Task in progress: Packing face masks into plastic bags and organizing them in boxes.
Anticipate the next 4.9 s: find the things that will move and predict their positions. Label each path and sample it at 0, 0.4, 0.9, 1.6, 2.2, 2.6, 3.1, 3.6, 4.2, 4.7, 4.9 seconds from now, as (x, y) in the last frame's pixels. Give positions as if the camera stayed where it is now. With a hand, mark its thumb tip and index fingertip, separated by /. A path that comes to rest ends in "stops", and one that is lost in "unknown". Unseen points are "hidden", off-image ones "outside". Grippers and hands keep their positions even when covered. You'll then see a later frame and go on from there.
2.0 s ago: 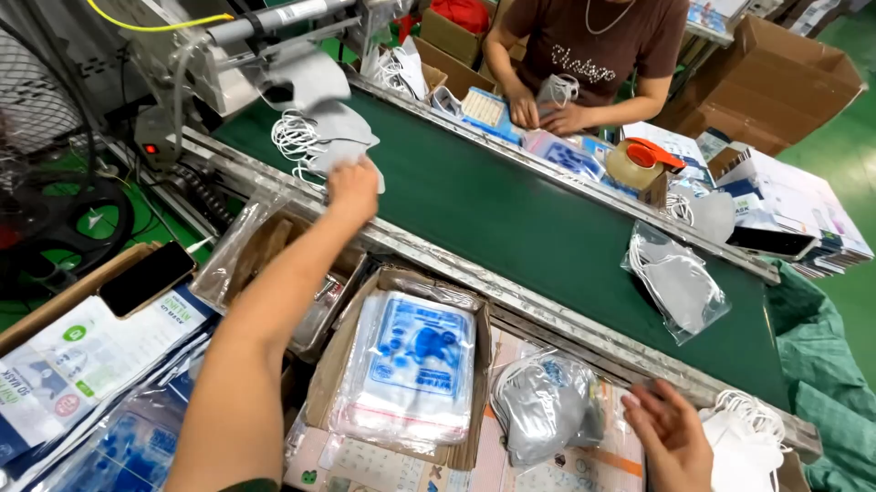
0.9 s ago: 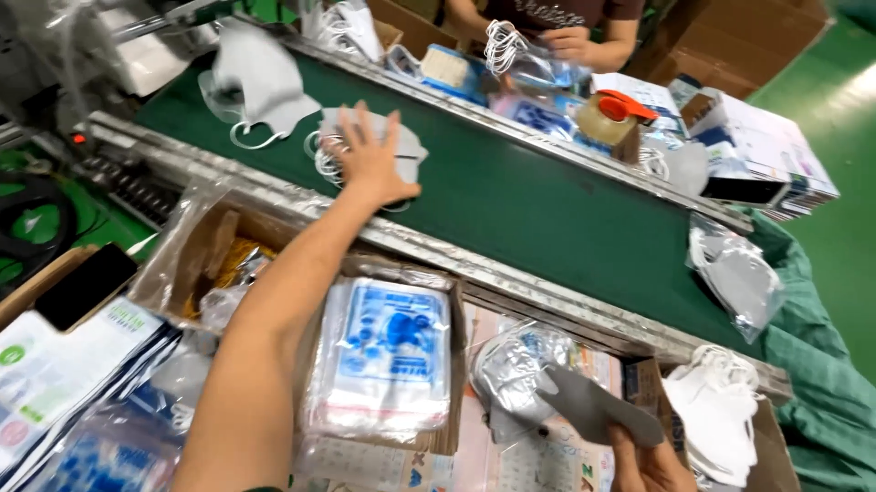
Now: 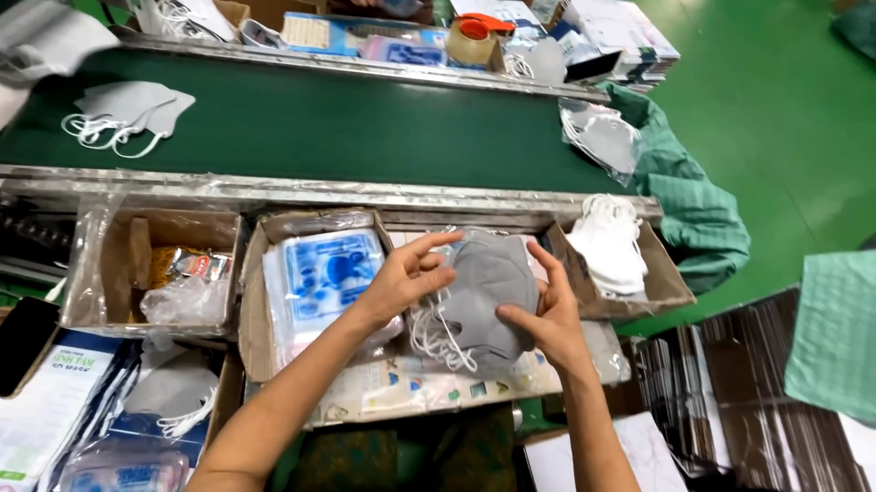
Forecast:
stack of grey face masks: (482, 301) (498, 302) (490, 370) (493, 353) (501, 355) (509, 385) (525, 346) (502, 361) (489, 329) (507, 365) (511, 380)
clear plastic bag: hidden hidden hidden hidden hidden hidden (334, 289) (335, 287) (432, 306) (504, 361) (511, 375)
left hand: (451, 271)/(461, 246) (425, 230)/(448, 253) (481, 306)/(501, 302) (475, 382)/(476, 350) (508, 400)/(482, 322) (493, 399)/(508, 356) (364, 308)/(363, 294) (374, 290)/(373, 284) (429, 318)/(426, 301) (487, 404)/(509, 345) (501, 413)/(522, 320)
right hand: (499, 310)/(526, 247) (545, 330)/(557, 307) (528, 378)/(524, 358) (539, 366)/(646, 323) (493, 376)/(505, 337) (493, 364)/(493, 324) (508, 367)/(518, 346) (488, 388)/(501, 360) (476, 348)/(488, 323) (525, 389)/(532, 367) (514, 395)/(527, 375)

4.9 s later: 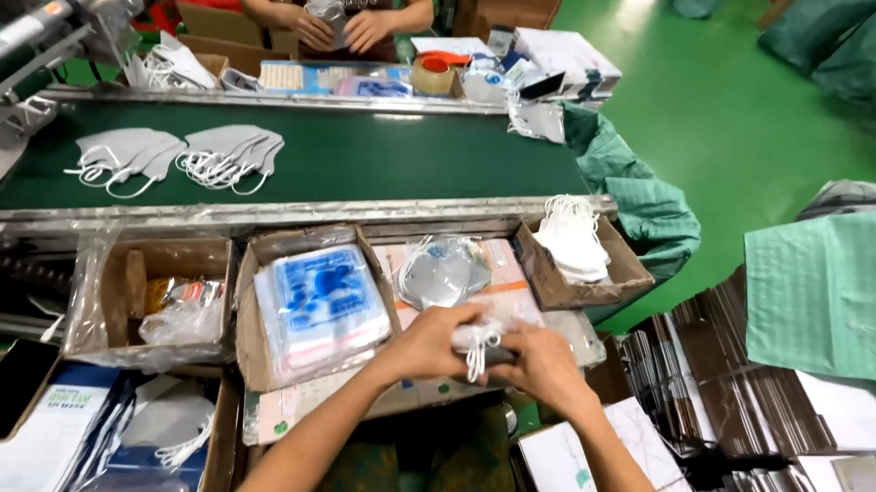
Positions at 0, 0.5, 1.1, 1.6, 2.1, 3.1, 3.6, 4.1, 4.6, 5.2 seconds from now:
stack of grey face masks: (480, 350) (480, 380) (487, 388) (480, 402) (496, 379) (505, 182) (556, 145) stops
clear plastic bag: (480, 344) (480, 376) (485, 378) (484, 395) (499, 376) (505, 182) (556, 145) stops
stack of grey face masks: (233, 154) (233, 154) (233, 154) (233, 154) (233, 154) (233, 154) (332, 146) (646, 371) (471, 313) (473, 364)
left hand: (477, 384)/(484, 294) (479, 368)/(489, 341) (479, 351)/(483, 310) (478, 386)/(487, 341) (484, 350)/(484, 307) (331, 176)/(294, 124) (326, 165)/(320, 154) (410, 312)/(415, 297) (465, 343)/(464, 318) (476, 379)/(475, 322)
right hand: (491, 373)/(502, 354) (498, 379)/(500, 365) (503, 329)/(504, 313) (584, 326)/(587, 313) (555, 367)/(549, 325) (537, 204)/(543, 189) (499, 266)/(504, 244) (555, 322)/(562, 291) (509, 342)/(563, 300) (466, 382)/(468, 355)

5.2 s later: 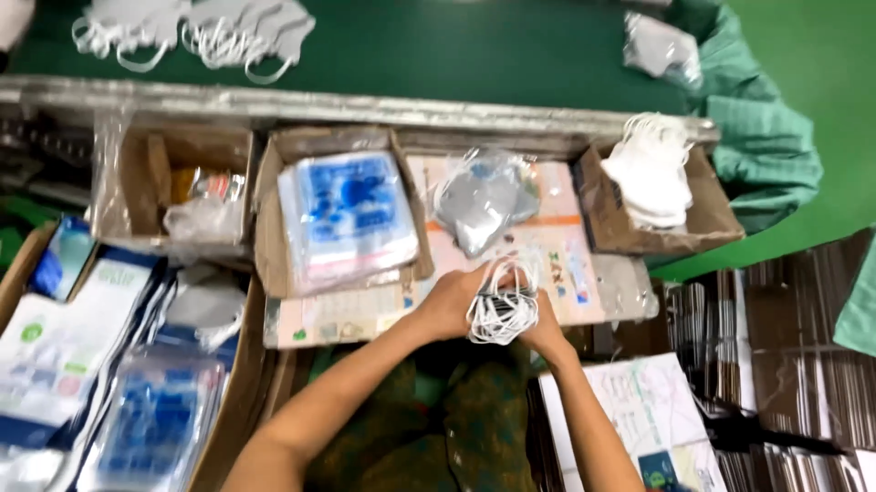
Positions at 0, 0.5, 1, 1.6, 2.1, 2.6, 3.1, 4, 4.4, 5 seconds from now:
stack of grey face masks: (502, 301) (515, 275) (495, 276) (467, 210) (428, 189) (470, 226) (429, 302) (481, 330) (506, 301) (509, 316)
clear plastic bag: hidden (349, 212) (397, 232) (428, 220) (444, 201) (484, 225) (440, 297) (483, 328) (504, 297) (508, 310)
left hand: (503, 316)/(512, 256) (384, 232)/(381, 222) (396, 221)/(402, 211) (390, 228)/(385, 223) (429, 217)/(423, 181) (466, 267)/(464, 227) (444, 290)/(456, 249) (478, 313)/(494, 250) (499, 283)/(501, 230) (477, 262)/(503, 245)
right hand: (494, 312)/(500, 286) (495, 305)/(504, 289) (480, 301)/(505, 261) (446, 233)/(464, 204) (453, 194)/(456, 180) (481, 269)/(481, 240) (469, 273)/(472, 262) (644, 254)/(651, 247) (720, 324)/(754, 309) (574, 299)/(561, 272)

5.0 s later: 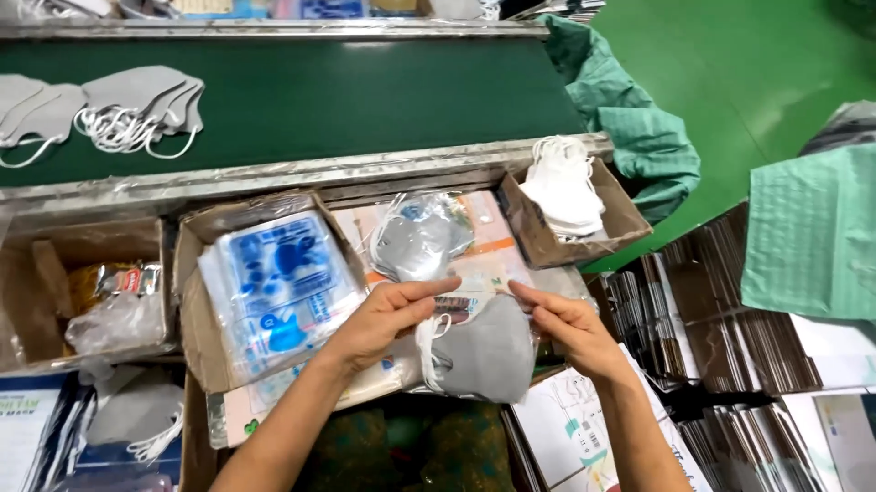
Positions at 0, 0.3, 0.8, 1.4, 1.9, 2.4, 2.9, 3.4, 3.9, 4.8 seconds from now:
stack of grey face masks: (479, 348) (466, 336) (473, 96) (562, 83) stops
clear plastic bag: (476, 342) (466, 331) (473, 96) (562, 83) stops
stack of grey face masks: (141, 107) (141, 107) (141, 107) (358, 160) (571, 274) (466, 320) (482, 354) (502, 296) (437, 315) (437, 317)
clear plastic bag: hidden hidden hidden hidden hidden hidden hidden (290, 292) (355, 332) (431, 316)
left hand: (437, 303)/(459, 279) (400, 277)/(411, 288) (264, 115)/(187, 41) (331, 170)/(321, 137) (462, 347)/(448, 308) (459, 342)/(448, 303) (474, 357)/(466, 299) (357, 300)/(353, 291) (354, 315)/(350, 313) (413, 324)/(387, 269)
right hand: (535, 314)/(517, 290) (545, 290)/(537, 300) (514, 133)/(522, 113) (466, 224)/(499, 150) (572, 286)/(582, 264) (496, 329)/(543, 262) (471, 346)/(470, 290) (477, 328)/(486, 304) (426, 343)/(429, 309) (452, 310)/(458, 291)

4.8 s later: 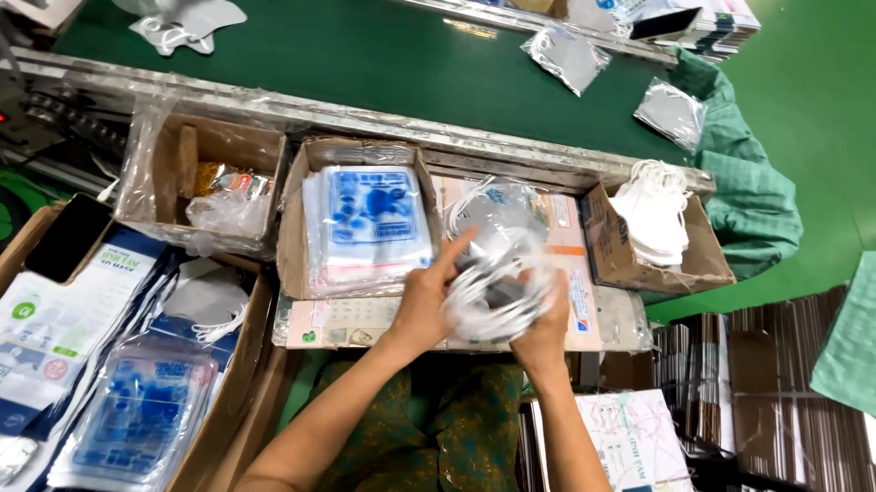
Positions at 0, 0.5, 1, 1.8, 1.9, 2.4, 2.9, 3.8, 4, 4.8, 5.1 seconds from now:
stack of grey face masks: (500, 290) (533, 321) (534, 354) (549, 381) (541, 381) (519, 341) (527, 355) (602, 95) (628, 112) stops
clear plastic bag: (493, 290) (530, 318) (534, 352) (547, 372) (542, 373) (520, 336) (528, 349) (602, 95) (628, 112) stops
clear bag of grey masks: (495, 212) (495, 212) (495, 212) (495, 212) (495, 212) (495, 212) (495, 212) (499, 230) (496, 230) (554, 311) (545, 343)
left hand: (475, 291)/(467, 235) (521, 338)/(528, 232) (533, 343)/(550, 306) (547, 356)/(569, 300) (543, 361)/(566, 306) (514, 325)/(506, 265) (506, 303)/(527, 288) (492, 233)/(464, 174) (485, 233)/(460, 166) (548, 316)/(554, 268) (543, 324)/(565, 285)
right hand: (511, 292)/(524, 274) (554, 345)/(562, 326) (561, 347)/(568, 329) (577, 315)/(581, 295) (580, 312)/(585, 305) (679, 385)/(730, 352) (587, 345)/(574, 320) (639, 144)/(665, 135) (632, 185)/(645, 164) (584, 330)/(603, 283) (577, 343)/(607, 298)

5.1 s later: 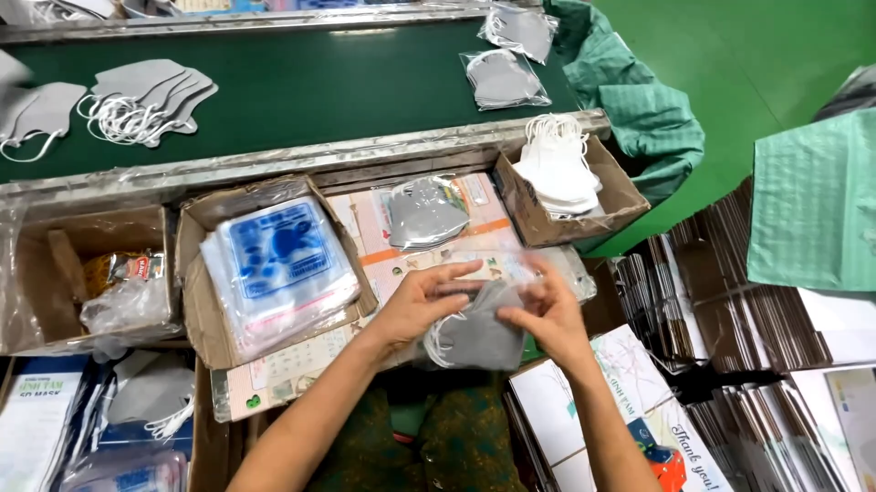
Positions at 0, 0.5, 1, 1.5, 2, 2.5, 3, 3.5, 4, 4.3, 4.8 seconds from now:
clear bag of grey masks: (476, 325) (453, 368) (446, 377) (451, 363) (448, 336) (440, 349) (362, 251) outside stops
stack of grey face masks: (148, 100) (148, 100) (148, 100) (148, 100) (148, 100) (148, 100) (148, 100) (144, 89) (335, 145) (415, 250) (481, 273)
left hand: (467, 309)/(480, 264) (468, 335)/(476, 288) (465, 353)/(478, 307) (463, 361)/(476, 306) (452, 325)/(462, 282) (422, 321)/(446, 307) (392, 241)/(385, 215) (209, 145)/(165, 76) (320, 169)/(326, 133) (413, 240)/(409, 227) (455, 337)/(450, 292)
right hand: (505, 315)/(521, 263) (485, 293)/(485, 283) (487, 324)/(485, 306) (637, 282)/(638, 279) (531, 328)/(525, 274) (539, 334)/(521, 321) (473, 254)/(502, 242) (497, 154)/(513, 124) (470, 185)/(493, 119) (431, 261)/(447, 196) (507, 262)/(529, 235)

